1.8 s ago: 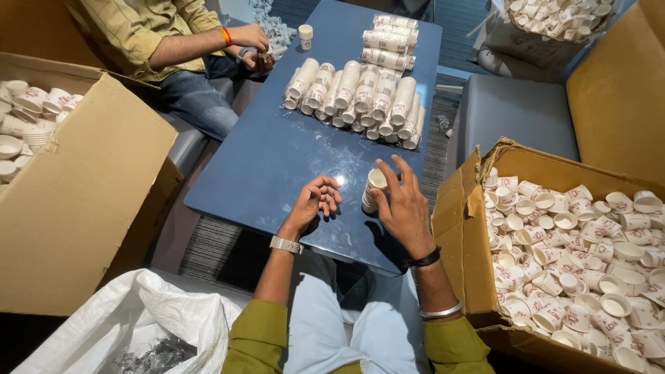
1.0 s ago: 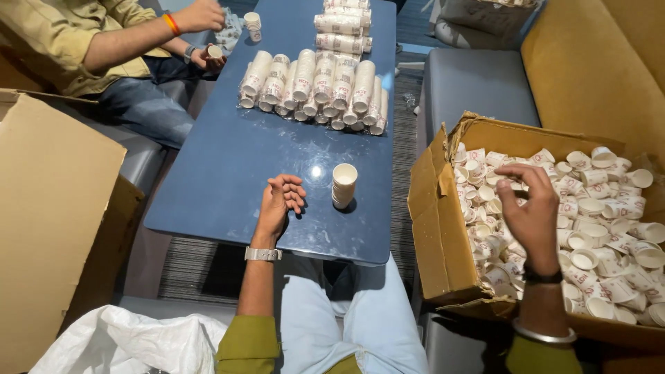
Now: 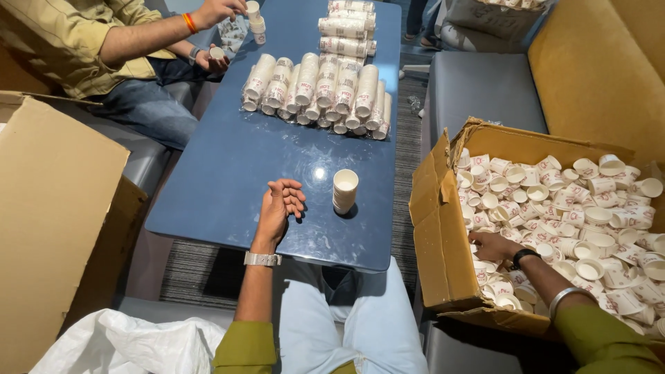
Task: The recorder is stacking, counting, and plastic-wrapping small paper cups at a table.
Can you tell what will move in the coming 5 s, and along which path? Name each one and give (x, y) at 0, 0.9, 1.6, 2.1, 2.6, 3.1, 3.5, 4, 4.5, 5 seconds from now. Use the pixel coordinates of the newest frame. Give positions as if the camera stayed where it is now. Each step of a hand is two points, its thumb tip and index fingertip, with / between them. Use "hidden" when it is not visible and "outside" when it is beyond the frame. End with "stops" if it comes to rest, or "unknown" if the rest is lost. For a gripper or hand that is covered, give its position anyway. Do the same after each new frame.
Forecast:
white printed paper cup: hidden (512, 214) (541, 186) (307, 219) (282, 198) (278, 198) (270, 198) (262, 217) (360, 161) (348, 170)
white printed paper cup: hidden hidden hidden (307, 196) (288, 182) (289, 180) (278, 178) (265, 190) (272, 188) (278, 189)
left hand: (270, 181)/(299, 187) (271, 182)/(300, 188) (271, 185)/(299, 190) (255, 184)/(291, 182) (262, 181)/(290, 179) (258, 179)/(287, 173) (230, 184)/(279, 170) (247, 180)/(273, 182) (247, 180)/(282, 180) (250, 181)/(285, 181)
right hand: (475, 253)/(465, 242) (512, 210)/(518, 203) (542, 187)/(546, 184) (307, 216)/(311, 202) (283, 200)/(286, 189) (279, 202)/(285, 181) (276, 204)/(273, 190) (277, 215)/(267, 199) (373, 158)/(371, 147) (358, 156)/(351, 148)

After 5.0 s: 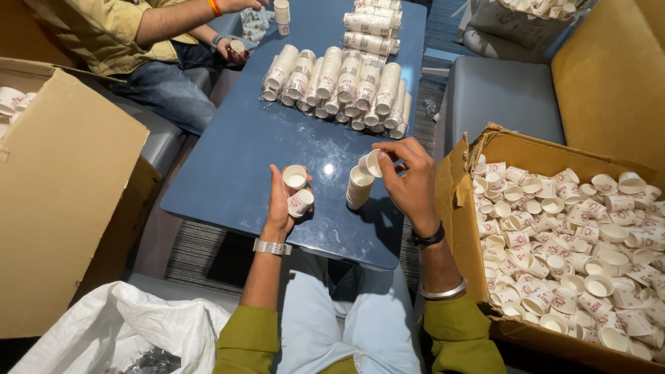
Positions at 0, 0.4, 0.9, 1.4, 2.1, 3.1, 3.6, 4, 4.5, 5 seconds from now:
tall stack of paper cups: (359, 188) (359, 188) (359, 188) (359, 188) (359, 188) (359, 188) (359, 188) (359, 176) (362, 202) (346, 226)
white printed paper cup: (372, 163) (360, 175) hidden hidden hidden hidden hidden hidden hidden hidden
white printed paper cup: (295, 178) (302, 183) (309, 193) (364, 167) (364, 168) hidden hidden hidden hidden hidden
white printed paper cup: (300, 203) (304, 207) (305, 213) (304, 203) (313, 200) (316, 173) (321, 172) (322, 173) stops
left hand: (270, 167)/(304, 170) (279, 168)/(313, 174) (286, 173)/(326, 184) (278, 168)/(313, 191) (306, 184)/(315, 176) (317, 180)/(318, 169) (324, 180)/(317, 165) (325, 186)/(315, 163) (319, 184)/(311, 169) (334, 209)/(339, 200)
right hand: (383, 150)/(377, 142) (360, 170)/(357, 159) (323, 210)/(316, 203) (378, 175)/(370, 165) (315, 208)/(318, 196) (380, 185)/(374, 166) (378, 175)/(361, 164) (365, 155)/(368, 143) (371, 203)/(357, 193) (340, 248)/(342, 203)

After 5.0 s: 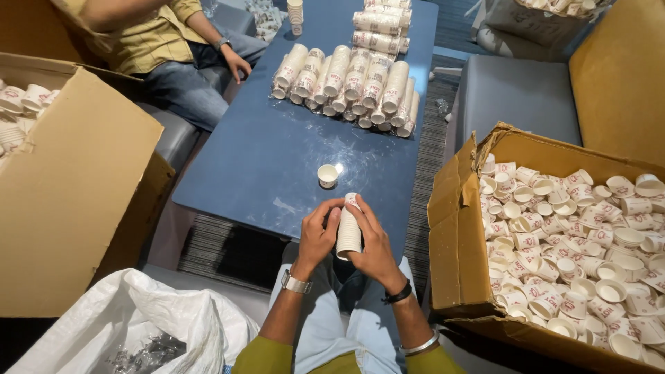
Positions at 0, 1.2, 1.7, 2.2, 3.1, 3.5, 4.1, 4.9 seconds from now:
tall stack of paper cups: (349, 226) (352, 224) (352, 222) (360, 224) (409, 215) (437, 238) (448, 274) (422, 280)
clear plastic sleeve: hidden hidden hidden hidden (320, 181) (373, 224) (370, 201) (365, 191)
left hand: (337, 209)/(342, 200) (86, 366)/(74, 356) unknown
right hand: (342, 248)/(345, 203) (343, 241)/(352, 204) (345, 239)/(353, 203) (355, 239)/(361, 204) (428, 223)/(406, 199) (460, 250)/(438, 221) (480, 297)/(453, 254) (455, 297)/(423, 259)

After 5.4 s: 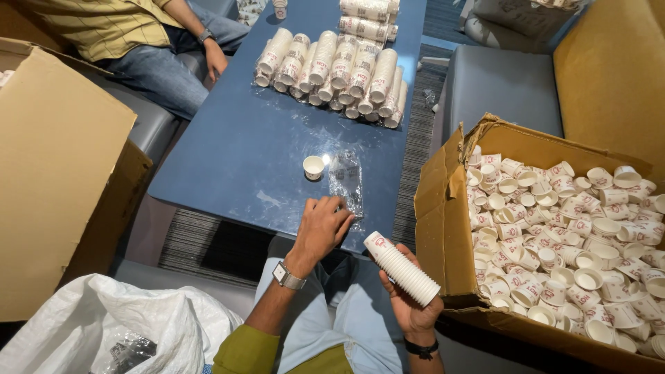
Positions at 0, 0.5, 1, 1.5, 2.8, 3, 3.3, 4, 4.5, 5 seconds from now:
tall stack of paper cups: (402, 269) (379, 265) (369, 253) (351, 227) (353, 212) (355, 210) (351, 207) (357, 230) (358, 220) (365, 216)
clear plastic sleeve: (345, 184) (356, 194) (372, 194) (346, 205) (354, 217) (357, 213) (352, 210) (361, 231) (363, 214) (365, 216)
left hand: (353, 217)/(349, 214) (354, 228)/(355, 225) (350, 237)/(349, 232) (362, 251)/(355, 253) (379, 280)/(362, 234) (378, 274)/(368, 236) (371, 266)/(366, 240) (374, 246)/(358, 212) (368, 233)/(361, 199) (367, 242)/(355, 201)
right hand: (435, 282)/(404, 248) (404, 284)/(379, 242) (376, 274)/(379, 236) (364, 250)/(367, 225) (366, 237)/(371, 223) (367, 235)/(374, 218) (371, 231)/(378, 216) (382, 264)/(390, 224) (370, 205)/(374, 200) (372, 211)/(376, 203)

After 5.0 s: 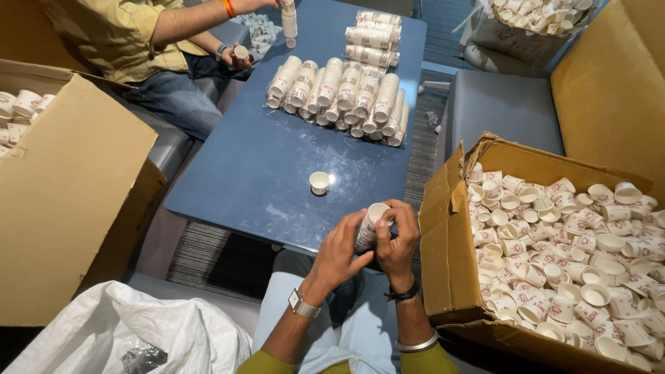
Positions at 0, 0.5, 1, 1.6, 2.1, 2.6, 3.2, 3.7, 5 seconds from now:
tall stack of paper cups: (371, 226) (338, 180) (311, 66) (316, 73) (310, 76) stops
white printed paper cup: (319, 183) (319, 183) (319, 183) (319, 183) (319, 183) (319, 183) (349, 202) (351, 205) (344, 206)
clear plastic sleeve: (371, 226) (338, 180) (311, 66) (316, 73) (310, 76) stops
left hand: (373, 252)/(361, 212) (348, 209)/(328, 176) (316, 85)/(299, 66) (317, 91)/(307, 70) (282, 80)/(276, 79) (280, 117)/(275, 116) (356, 218)/(344, 198) (357, 221)/(342, 189) (326, 209)/(326, 189)
right hand: (378, 222)/(381, 215) (402, 220)/(419, 191) (356, 220)/(365, 207) (357, 219)/(366, 208) (357, 219)/(367, 208) (355, 218)/(365, 208) (364, 262)/(372, 243) (507, 214)/(504, 208) (355, 210)/(344, 175)

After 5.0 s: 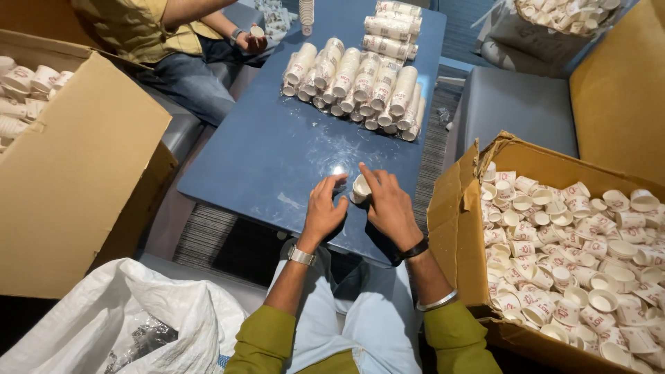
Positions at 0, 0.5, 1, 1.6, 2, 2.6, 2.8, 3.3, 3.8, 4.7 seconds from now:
white printed paper cup: hidden hidden hidden hidden hidden (446, 208) (354, 203) (335, 180) (358, 185) (358, 191)
white printed paper cup: hidden hidden hidden hidden hidden (462, 188) (361, 186) (386, 180) (391, 191) (344, 180)
white printed paper cup: hidden hidden hidden hidden (505, 211) (488, 185) (376, 181) (402, 176) (407, 192) (383, 201)
left hand: (342, 194)/(343, 174) (357, 204)/(354, 181) (365, 208)/(362, 182) (367, 202)/(362, 178) (364, 203)/(359, 177) (352, 188)/(341, 166) (343, 190)/(348, 181) (337, 185)/(336, 162) (363, 196)/(353, 174) (340, 183)/(343, 173)
right hand: (372, 197)/(363, 161) (356, 202)/(358, 171) (418, 214)/(440, 169) (478, 233)/(489, 211) (501, 223)/(509, 210) (468, 203)/(476, 178) (370, 201)/(373, 181) (389, 190)/(396, 174) (393, 198)/(402, 186) (385, 210)/(381, 188)

